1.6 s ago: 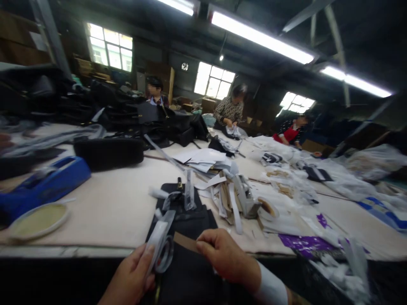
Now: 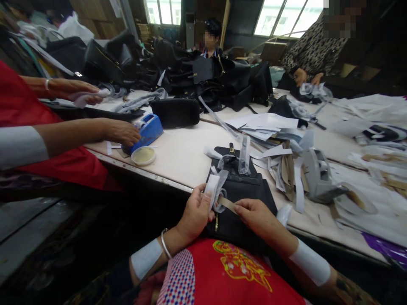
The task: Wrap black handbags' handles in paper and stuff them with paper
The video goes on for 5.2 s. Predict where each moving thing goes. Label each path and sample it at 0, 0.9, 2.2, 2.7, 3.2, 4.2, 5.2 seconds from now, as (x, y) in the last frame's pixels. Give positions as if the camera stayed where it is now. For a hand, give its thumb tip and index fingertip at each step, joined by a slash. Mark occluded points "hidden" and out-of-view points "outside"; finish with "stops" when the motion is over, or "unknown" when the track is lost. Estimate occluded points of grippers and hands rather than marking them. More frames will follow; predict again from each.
brown and white paper strip: (228, 204) (226, 201) hidden hidden (211, 189) (223, 199) (220, 204)

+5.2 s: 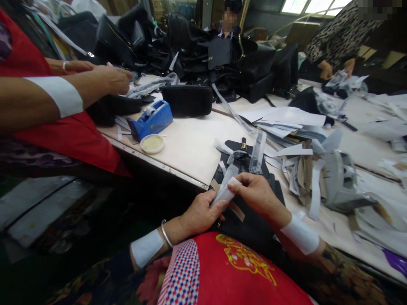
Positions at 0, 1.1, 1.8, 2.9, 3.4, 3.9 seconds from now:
coiled plastic-wrapped bag strap with white foam end: (226, 188) (221, 197) (227, 198) (222, 200) (221, 198) (225, 199)
brown and white paper strip: (229, 202) hidden (225, 195) hidden (222, 198) (224, 199)
right hand: (230, 185)/(232, 188) (226, 200)/(227, 207) (231, 192)/(224, 184) (225, 196)/(228, 201) (224, 202)/(227, 203) (232, 205)/(225, 201)

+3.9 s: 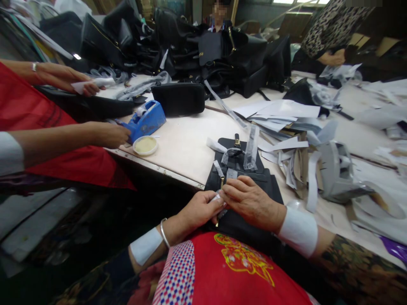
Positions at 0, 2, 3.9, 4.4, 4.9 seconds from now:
coiled plastic-wrapped bag strap with white foam end: (220, 198) (222, 192) hidden (221, 188) (224, 187)
left hand: (227, 198)/(223, 209) (225, 199)/(223, 199) unknown

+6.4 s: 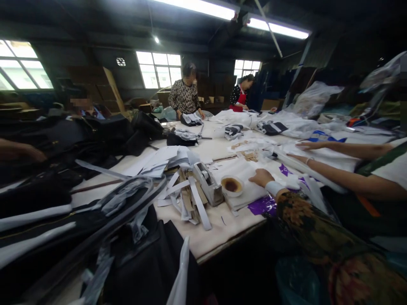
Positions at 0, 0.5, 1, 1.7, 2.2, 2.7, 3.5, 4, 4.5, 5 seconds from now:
white foam sheet: (245, 183) (214, 197) (157, 224) (158, 222) outside outside outside outside outside outside

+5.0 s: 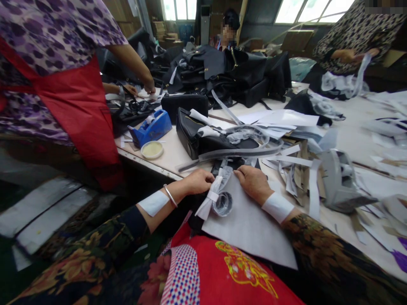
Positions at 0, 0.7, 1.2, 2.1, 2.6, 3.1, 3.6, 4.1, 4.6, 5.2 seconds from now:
white foam sheet: (248, 222) (250, 222) (250, 223) (250, 201) (251, 200) (251, 201) (246, 201) (250, 209) (245, 197) (245, 204)
short strap end wrapped in white foam: (286, 223) (286, 223) (286, 223) (286, 223) (286, 223) (286, 223) (286, 223) (286, 223) (310, 244) (273, 222)
left hand: (216, 187)/(215, 190) (220, 185)/(218, 185) (219, 183)/(218, 185) (215, 177)/(213, 179) (196, 208)/(204, 209) (202, 218)/(198, 215) (190, 216)/(202, 210) (251, 233)/(261, 220) (259, 238)/(277, 230) (257, 259)/(257, 256)
right hand: (236, 171)/(238, 176) (237, 169)/(237, 173) (238, 168)/(238, 173) (222, 235)/(221, 228) (219, 224)/(219, 228) (212, 225)/(212, 225) (210, 230)/(206, 229) (290, 220)/(285, 220) (298, 238)/(289, 233) (282, 220)/(278, 216)

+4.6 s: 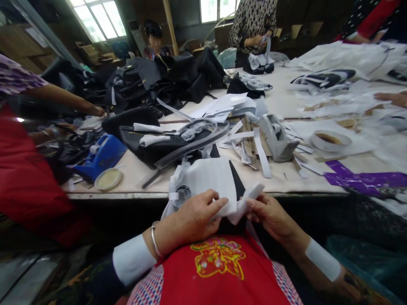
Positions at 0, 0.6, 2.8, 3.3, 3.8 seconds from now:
white foam sheet: (209, 186) (209, 192) (201, 192) stops
short strap end wrapped in white foam: (245, 203) (227, 198) (227, 191) stops
long plastic-wrapped bag strap: (188, 150) (188, 150) (209, 141) (216, 147) (193, 143)
left hand: (218, 218)/(230, 203) (213, 238)/(216, 235) (192, 139)/(189, 136) (198, 135)/(196, 131) (205, 108)/(210, 120)
right hand: (246, 202)/(244, 201) (235, 193)/(233, 190) (204, 134)/(205, 135) (202, 147)/(199, 150) (215, 156)/(195, 150)

